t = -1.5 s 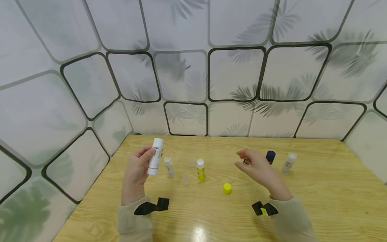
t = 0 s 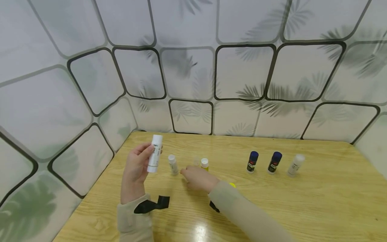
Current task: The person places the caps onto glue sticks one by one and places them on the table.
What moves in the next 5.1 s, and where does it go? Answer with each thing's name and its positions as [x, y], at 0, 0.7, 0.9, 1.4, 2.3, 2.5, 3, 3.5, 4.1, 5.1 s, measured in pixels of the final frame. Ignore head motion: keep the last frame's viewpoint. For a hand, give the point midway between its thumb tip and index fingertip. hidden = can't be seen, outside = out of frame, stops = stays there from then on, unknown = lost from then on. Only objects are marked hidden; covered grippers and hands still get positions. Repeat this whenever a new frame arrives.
large white glue stick: [155, 153] [156, 153] [159, 153] [164, 154] [206, 165] [207, 165] [210, 167] [211, 169] [212, 170] [213, 171]
large translucent cap: hidden hidden hidden [196, 180] [235, 155] [235, 154] [228, 155] [228, 156] [227, 159] [225, 161]
left hand: [155, 145] [158, 145] [159, 146] [165, 146] [208, 158] [209, 158] [213, 160] [216, 162] [217, 164] [219, 164]
right hand: [184, 179] [187, 184] [185, 185] [192, 182] [233, 152] [236, 150] [228, 153] [229, 154] [227, 157] [226, 159]

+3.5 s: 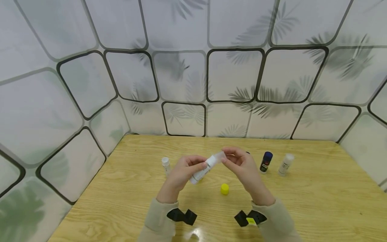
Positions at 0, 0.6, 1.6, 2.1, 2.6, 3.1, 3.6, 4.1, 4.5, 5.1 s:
large white glue stick: [204, 169] [205, 171] [206, 172] [208, 172] [213, 171] [214, 169] [221, 159] [222, 159] [222, 162] [222, 163]
large translucent cap: [220, 157] [219, 159] [217, 162] [218, 161] [219, 157] [219, 155] [226, 148] [225, 152] [224, 156] [223, 156]

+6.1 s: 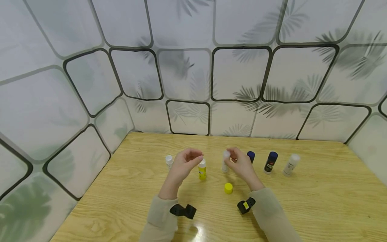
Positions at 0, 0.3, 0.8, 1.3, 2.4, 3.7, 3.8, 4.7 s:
yellow glue stick: [203, 170] [203, 170] [203, 170] [203, 170] [205, 169] [217, 166] [218, 164] [214, 162]
left hand: [202, 155] [201, 154] [201, 158] [204, 167] [205, 167] [214, 165] [213, 163] [211, 158]
right hand: [225, 154] [225, 153] [226, 152] [227, 153] [230, 147] [218, 156] [219, 154] [224, 151]

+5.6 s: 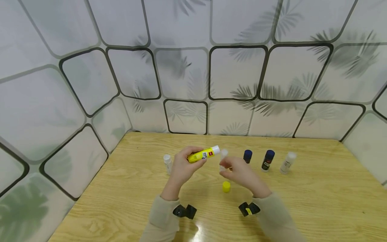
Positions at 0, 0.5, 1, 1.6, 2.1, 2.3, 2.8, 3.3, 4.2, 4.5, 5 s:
yellow glue stick: [204, 154] [204, 154] [204, 155] [205, 155] [207, 156] [208, 157] [210, 159] [210, 159] [217, 164] stops
yellow cap: [226, 187] [226, 187] [225, 186] [227, 154] [227, 153] [227, 153] [225, 156] [225, 157] [225, 156] [224, 157] [221, 156]
left hand: [205, 154] [205, 155] [205, 155] [205, 155] [208, 156] [209, 157] [210, 159] [212, 160] [219, 166] [221, 168] [217, 166]
right hand: [219, 169] [220, 185] [222, 184] [228, 153] [228, 151] [228, 151] [227, 153] [227, 154] [226, 152] [223, 155] [223, 154]

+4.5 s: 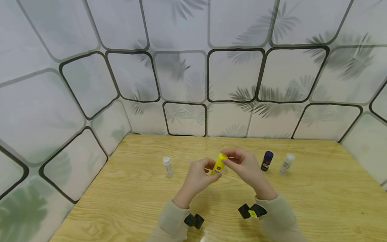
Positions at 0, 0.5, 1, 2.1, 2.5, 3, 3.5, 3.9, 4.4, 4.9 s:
yellow glue stick: [218, 165] [216, 165] [199, 158] [203, 164] stops
yellow cap: [223, 158] [219, 158] [197, 149] [201, 158] stops
left hand: [219, 170] [216, 167] [201, 158] [203, 165] [204, 165] [204, 165] [203, 159] [197, 155] [190, 154] [174, 153]
right hand: [221, 156] [222, 155] [231, 158] [230, 160] stops

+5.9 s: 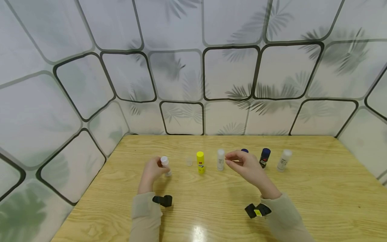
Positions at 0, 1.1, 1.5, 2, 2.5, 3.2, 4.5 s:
small white glue stick: [166, 166] [161, 156] [158, 151] [156, 148] [154, 148] [156, 149] [170, 151]
small translucent cap: [189, 161] [189, 161] [189, 161] hidden hidden hidden [199, 149]
left hand: [167, 166] [165, 160] [159, 155] [158, 153] [157, 153] [159, 154] [172, 156]
right hand: [225, 159] [224, 160] [217, 163] [189, 171] [182, 167] [186, 163] [196, 148]

